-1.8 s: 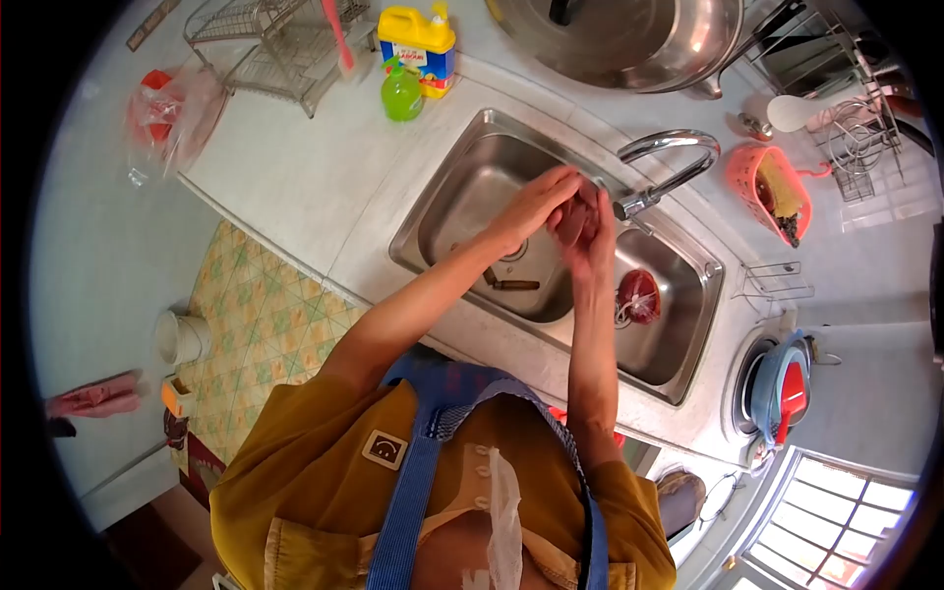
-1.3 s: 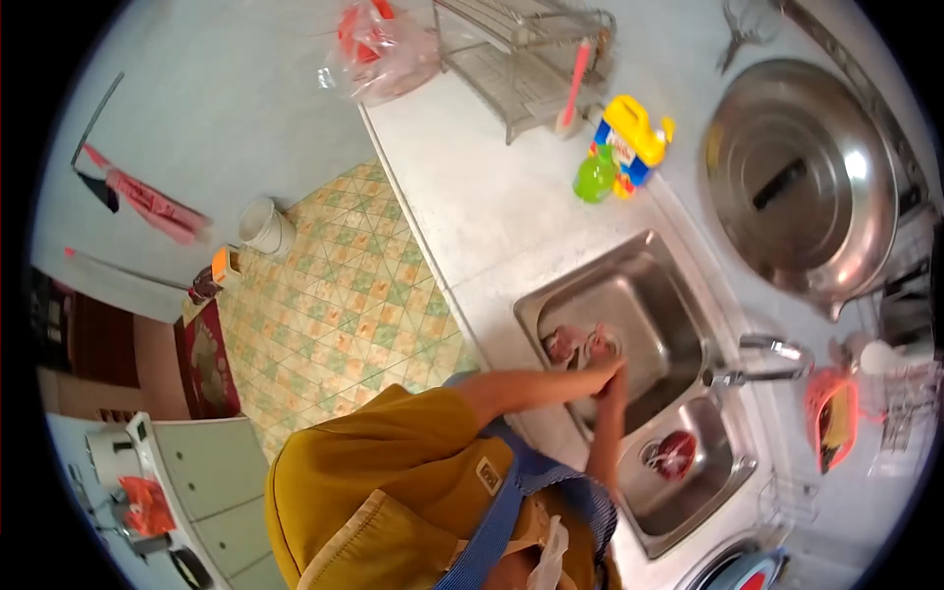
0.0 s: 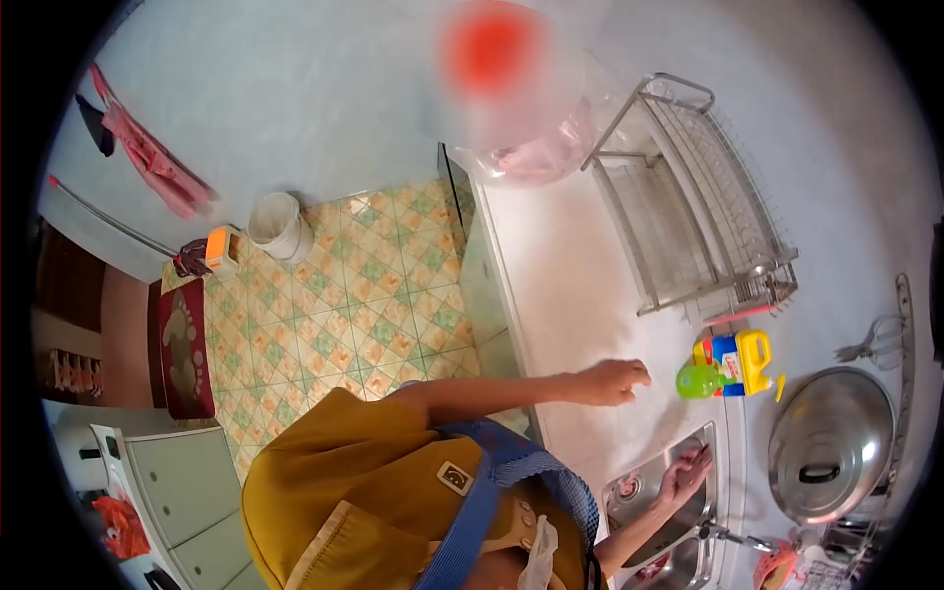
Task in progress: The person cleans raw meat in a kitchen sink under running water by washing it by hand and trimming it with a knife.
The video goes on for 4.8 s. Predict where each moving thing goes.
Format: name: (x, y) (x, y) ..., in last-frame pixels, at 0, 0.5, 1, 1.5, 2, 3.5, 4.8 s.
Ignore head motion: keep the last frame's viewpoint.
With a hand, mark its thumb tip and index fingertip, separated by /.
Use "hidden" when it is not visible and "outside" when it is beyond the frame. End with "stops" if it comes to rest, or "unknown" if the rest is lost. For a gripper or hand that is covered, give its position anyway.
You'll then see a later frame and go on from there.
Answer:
dark red meat pieces: (684, 475) (536, 163) (528, 164) (507, 161) (506, 131) hidden hidden
pale pink piece of raw meat: hidden hidden hidden hidden hidden (618, 488) (696, 536)
large clear plastic bag of meat: (534, 140) (523, 135) (540, 149) (541, 148) (541, 155) hidden (555, 148)
left hand: (629, 398)/(644, 385) (497, 185)/(506, 160) (507, 183)/(515, 179) (502, 199)/(517, 195) (499, 204)/(515, 197) (611, 504)/(610, 504) (699, 531)/(699, 531)
right hand: (709, 463)/(707, 445) (563, 151)/(545, 150) (521, 155)/(527, 156) (509, 171)/(506, 155) (526, 148)/(520, 136) (644, 572)/(648, 567) (689, 551)/(696, 543)

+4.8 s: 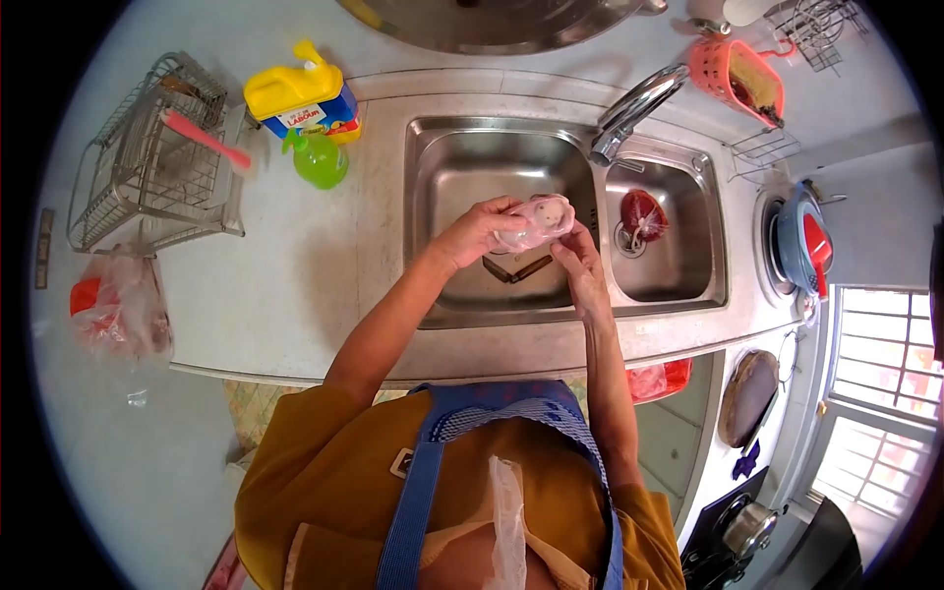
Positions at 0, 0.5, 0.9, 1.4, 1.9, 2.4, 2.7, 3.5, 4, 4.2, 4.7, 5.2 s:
pale pink piece of raw meat: (537, 221) (565, 223) (532, 238) (474, 207) (496, 190) (548, 182) (564, 172) (526, 191) (517, 194) (516, 193) (503, 184) (479, 183)
wooden-handled knife: (519, 274) (519, 274) (519, 274) (519, 274) (519, 274) (519, 274) (519, 274) (519, 274) (519, 274) (519, 274) (519, 274) (498, 268)
chrome faucet lever: (628, 164) (628, 164) (628, 164) (628, 164) (622, 165) (617, 165) (616, 165) (607, 159) (607, 161) (608, 161) (609, 160) (624, 166)
left hand: (522, 220)/(532, 210) (548, 230)/(553, 216) (521, 210)/(530, 218) (445, 176)/(478, 188) (488, 170)/(503, 174) (552, 165)/(554, 172) (566, 158)/(566, 164) (524, 163)/(533, 174) (516, 168)/(519, 179) (516, 170)/(517, 179) (501, 166)/(506, 169) (473, 170)/(475, 167)
right hand: (559, 243)/(560, 217) (572, 225)/(570, 197) (552, 206)/(543, 221) (641, 137)/(639, 145) (657, 142)/(646, 146) (655, 149)/(642, 150) (653, 150)/(641, 150) (599, 163)/(612, 152) (607, 161)/(611, 160) (608, 161)/(612, 162) (607, 166)/(612, 159) (503, 272)/(507, 266)

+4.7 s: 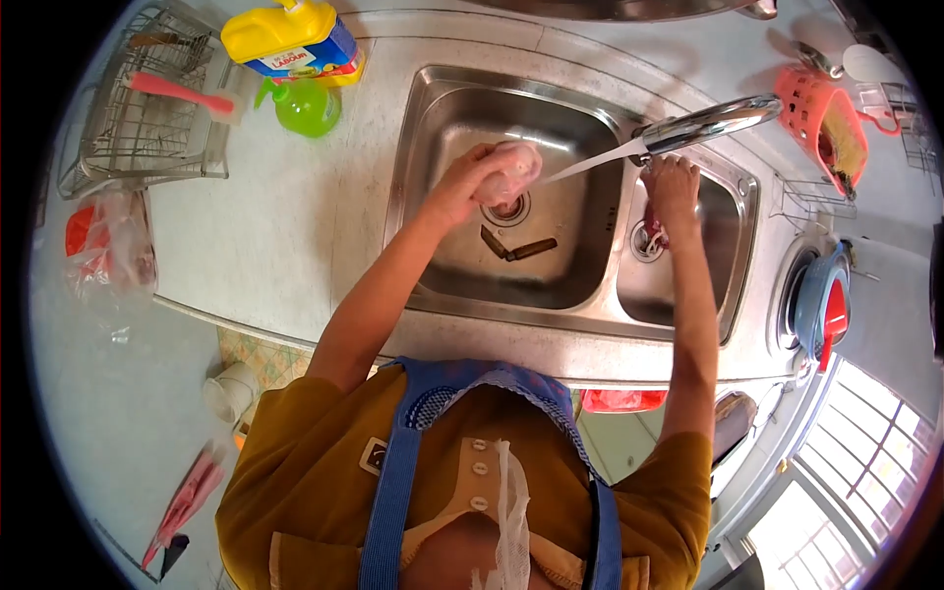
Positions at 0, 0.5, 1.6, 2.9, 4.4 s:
pale pink piece of raw meat: (509, 173) (478, 171) (532, 190) (551, 179) (555, 177)
wooden-handled knife: (518, 252) (497, 241) (560, 205) (573, 193) (573, 187)
chrome faucet lever: (647, 165) (662, 180) stops
left hand: (509, 153)/(518, 153) (471, 156)/(479, 146) (526, 184)/(543, 157) (552, 166)/(556, 152) (561, 165)/(566, 148)
right hand: (643, 172)/(651, 164) (501, 247)/(507, 240) (580, 236)/(574, 201) (571, 209)/(579, 185) (573, 213)/(582, 183)

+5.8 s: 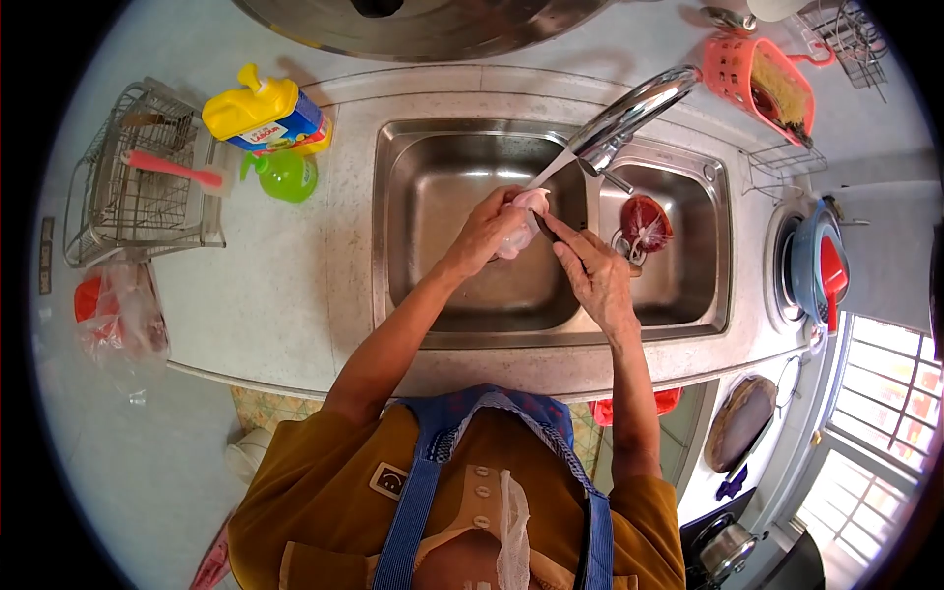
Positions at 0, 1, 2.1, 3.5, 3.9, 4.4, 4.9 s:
pale pink piece of raw meat: (522, 221) (505, 201) (508, 207) (524, 207) (518, 199) (523, 202) (528, 191)
wooden-handled knife: (547, 227) (525, 214) (570, 233) (555, 200) (556, 200) (550, 213) (567, 213)
left hand: (519, 212)/(529, 194) (502, 185)/(509, 178) (509, 188)/(518, 179) (516, 191)/(528, 183) (510, 171)/(527, 176) (518, 206)/(532, 178) (533, 196)/(538, 164)
right hand: (561, 248)/(554, 223) (531, 206)/(531, 190) (551, 234)/(536, 201) (560, 205)/(560, 188) (563, 216)/(559, 207) (564, 232)/(559, 210) (575, 228)/(574, 208)

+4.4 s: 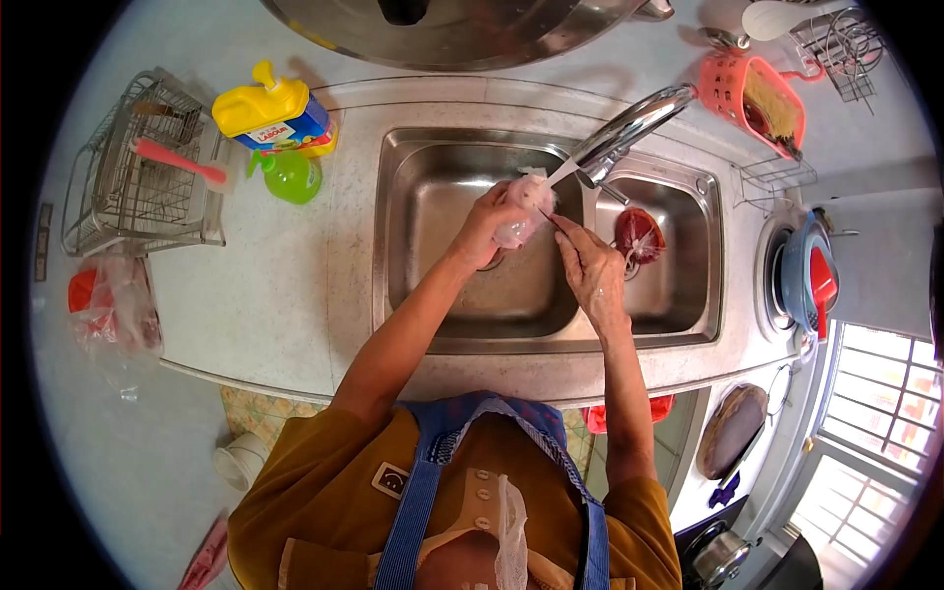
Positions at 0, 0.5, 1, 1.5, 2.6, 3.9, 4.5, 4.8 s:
pale pink piece of raw meat: (525, 209) (531, 199) (535, 208) (522, 211) (516, 200) (529, 190) (523, 219) (519, 225)
wooden-handled knife: (552, 220) (568, 220) (564, 223) (550, 222) (541, 204) (546, 260) (550, 223) (544, 226)
left hand: (521, 213)/(534, 187) (535, 203)/(540, 174) (539, 211)/(545, 190) (522, 215)/(531, 189) (517, 187)/(517, 175) (527, 187)/(534, 171) (513, 204)/(527, 194) (513, 208)/(526, 197)
right hand: (565, 238)/(561, 217) (576, 235)/(574, 216) (576, 241)/(574, 225) (561, 239)/(558, 223) (544, 224)/(549, 196) (559, 212)/(549, 219) (560, 241)/(559, 226) (559, 247)/(556, 229)

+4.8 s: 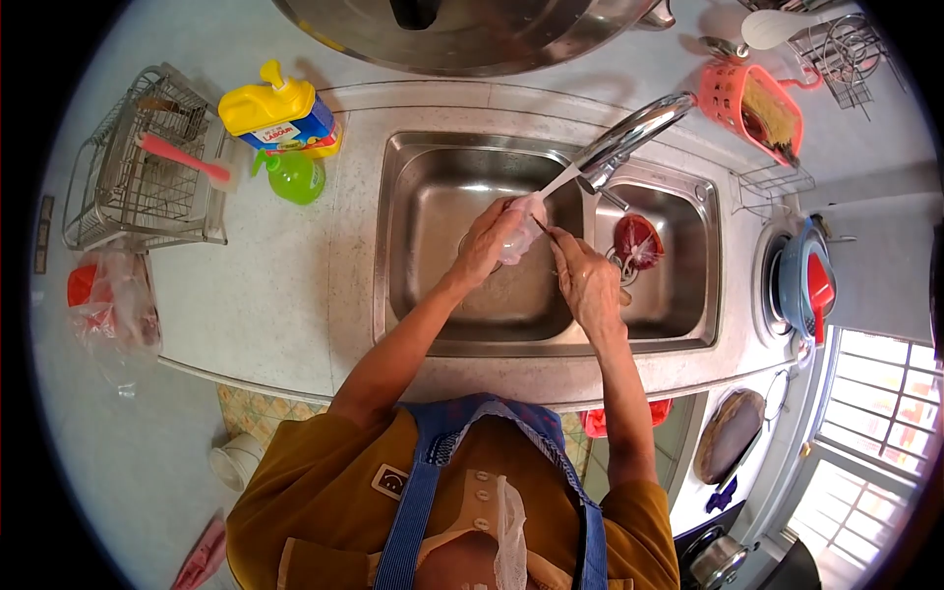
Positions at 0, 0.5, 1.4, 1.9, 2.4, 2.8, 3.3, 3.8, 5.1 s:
pale pink piece of raw meat: (521, 229) (530, 216) (512, 211) (523, 220) (521, 226) (522, 227) (526, 230) (522, 226) (528, 205)
wooden-handled knife: (546, 230) (585, 244) (551, 220) (545, 228) (540, 231) (541, 229) (542, 226) (553, 226) (554, 229)
left hand: (515, 212)/(528, 201) (530, 214)/(539, 209) (516, 197)/(530, 193) (527, 198)/(534, 197) (518, 196)/(528, 203) (519, 197)/(529, 204) (525, 203)/(531, 201) (530, 212)/(533, 208) (533, 196)/(538, 187)
right hand: (560, 250)/(558, 232) (579, 247)/(570, 229) (549, 225)/(543, 226) (540, 242)/(538, 235) (553, 252)/(545, 225) (553, 247)/(552, 228) (548, 245)/(546, 217) (556, 237)/(553, 222) (546, 220)/(540, 237)

